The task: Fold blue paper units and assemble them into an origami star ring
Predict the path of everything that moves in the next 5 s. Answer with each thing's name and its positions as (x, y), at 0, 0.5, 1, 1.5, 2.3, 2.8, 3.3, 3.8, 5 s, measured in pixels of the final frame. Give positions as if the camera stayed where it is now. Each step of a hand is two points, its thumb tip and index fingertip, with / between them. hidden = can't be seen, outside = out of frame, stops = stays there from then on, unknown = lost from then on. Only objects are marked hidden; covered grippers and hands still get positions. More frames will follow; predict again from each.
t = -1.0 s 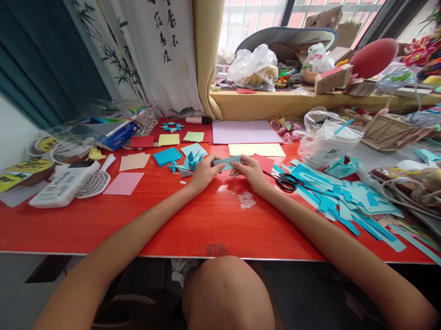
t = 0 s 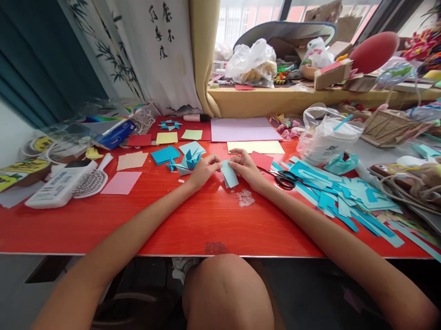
light blue origami paper: (229, 174) (228, 179) (218, 171) (216, 172) (227, 163) (223, 167) (227, 170) (229, 173) (230, 175)
left hand: (223, 163)/(221, 168) (224, 162)/(222, 168) (214, 155)/(213, 162) (211, 154)/(207, 162) (223, 159)/(227, 150) (215, 156)/(218, 150) (220, 163)/(221, 165) (222, 172)/(220, 175) (222, 174)/(223, 175)
right hand: (229, 162)/(230, 153) (224, 167)/(223, 158) (222, 173)/(226, 178) (223, 170)/(228, 164) (229, 161)/(223, 157) (229, 159)/(224, 159) (231, 159)/(229, 161) (228, 161)/(227, 166) (227, 162)/(227, 167)

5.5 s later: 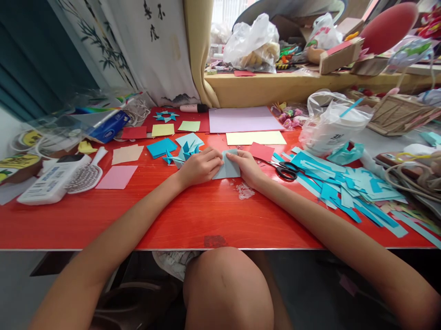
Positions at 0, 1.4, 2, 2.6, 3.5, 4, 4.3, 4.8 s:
left hand: (221, 165)/(222, 167) (221, 155)/(227, 153) (219, 156)/(225, 150) (220, 157)/(223, 152) (220, 154)/(218, 159) (220, 151)/(216, 160) (220, 153)/(215, 161) (222, 157)/(218, 163)
right hand: (226, 154)/(225, 159) (223, 162)/(221, 150) (226, 161)/(223, 151) (230, 155)/(229, 152) (230, 154)/(222, 151) (231, 156)/(221, 154) (227, 156)/(219, 156) (223, 160)/(225, 166)

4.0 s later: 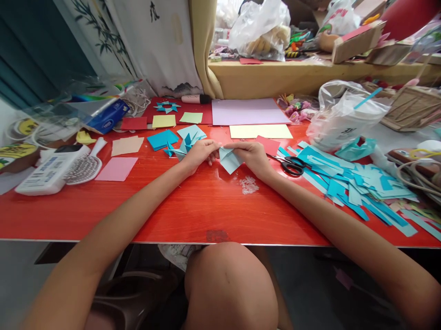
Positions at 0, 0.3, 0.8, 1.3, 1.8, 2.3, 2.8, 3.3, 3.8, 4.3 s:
light blue origami paper: (229, 160) (229, 162) (229, 166) (229, 168) (229, 162) (230, 161) (230, 162) (229, 164) (224, 142) (244, 141)
left hand: (223, 144)/(219, 153) (223, 146)/(218, 154) (226, 150)/(221, 156) (227, 154)/(223, 159) (224, 148)/(221, 155) (223, 150)/(222, 156) (223, 151)/(223, 156) (225, 153)/(226, 153) (211, 141)/(209, 145) (221, 148)/(222, 148)
right hand: (235, 149)/(224, 147) (231, 149)/(222, 148) (226, 153)/(228, 159) (226, 154)/(230, 161) (228, 152)/(224, 155) (232, 148)/(227, 152) (233, 147)/(226, 147) (232, 150)/(225, 150) (218, 159)/(215, 149) (232, 145)/(228, 146)

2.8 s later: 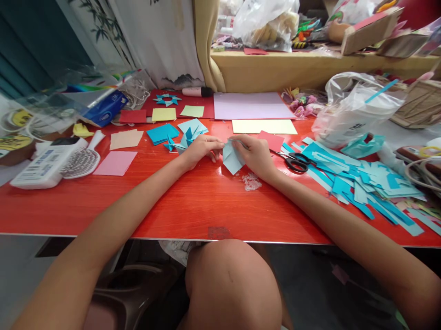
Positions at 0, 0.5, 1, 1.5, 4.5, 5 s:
light blue origami paper: (232, 158) (232, 160) (227, 136) (248, 135) (241, 144) (240, 145)
left hand: (226, 146)/(226, 151) (228, 148)/(229, 148) (213, 135)/(211, 140) (224, 142)/(225, 142) outside outside/(204, 325)
right hand: (237, 142)/(228, 141) (235, 145)/(228, 144) (221, 154)/(217, 143) (235, 139)/(231, 141) (251, 143)/(243, 134) (249, 141)/(241, 138)

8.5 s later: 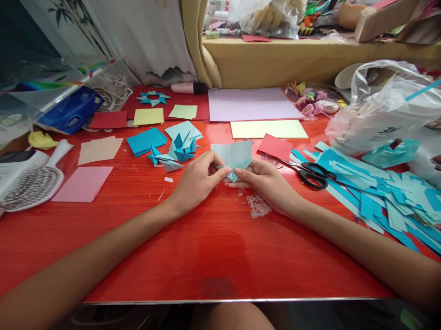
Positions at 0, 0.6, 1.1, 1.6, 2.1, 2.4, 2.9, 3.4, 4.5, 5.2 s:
light blue origami paper: (232, 159) (231, 158) (230, 159) (230, 159) (234, 162) (225, 153) (229, 171) (235, 181) (236, 187) (234, 189)
left hand: (230, 168)/(222, 172) (233, 169)/(223, 174) (231, 169)/(221, 175) (230, 171)/(221, 176) (229, 169)/(224, 171) (226, 166)/(221, 146) (223, 161)/(218, 165) (226, 174)/(228, 176) (226, 185)/(235, 186) (230, 171)/(232, 171)
right hand: (235, 169)/(226, 166) (234, 170)/(226, 167) (234, 173)/(229, 172) (229, 181)/(226, 171) (229, 183)/(225, 179) (235, 170)/(233, 159) (237, 165)/(234, 175) (240, 164)/(229, 170) (239, 166)/(231, 172) (234, 173)/(237, 183)

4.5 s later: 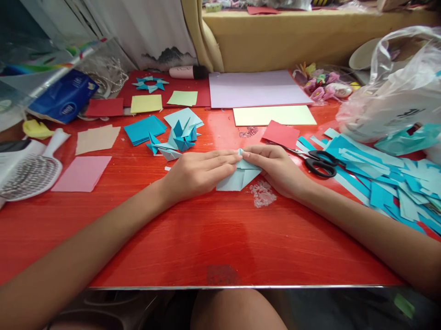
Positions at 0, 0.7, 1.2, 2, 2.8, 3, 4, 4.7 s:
light blue origami paper: (239, 175) (237, 178) (238, 175) (234, 142) (236, 156) (238, 160) (240, 170) (237, 168)
left hand: (228, 174)/(238, 175) (232, 158)/(235, 158) (238, 160)/(230, 169) (218, 135)/(219, 132) (231, 152)/(225, 152) (230, 154)/(225, 154) (238, 160)/(231, 159) (232, 153)/(229, 158)
right hand: (242, 153)/(234, 160) (237, 160)/(240, 172) (240, 156)/(241, 168) (248, 145)/(248, 160) (245, 149)/(242, 155) (247, 148)/(241, 149) (249, 155)/(238, 159) (242, 152)/(237, 163)

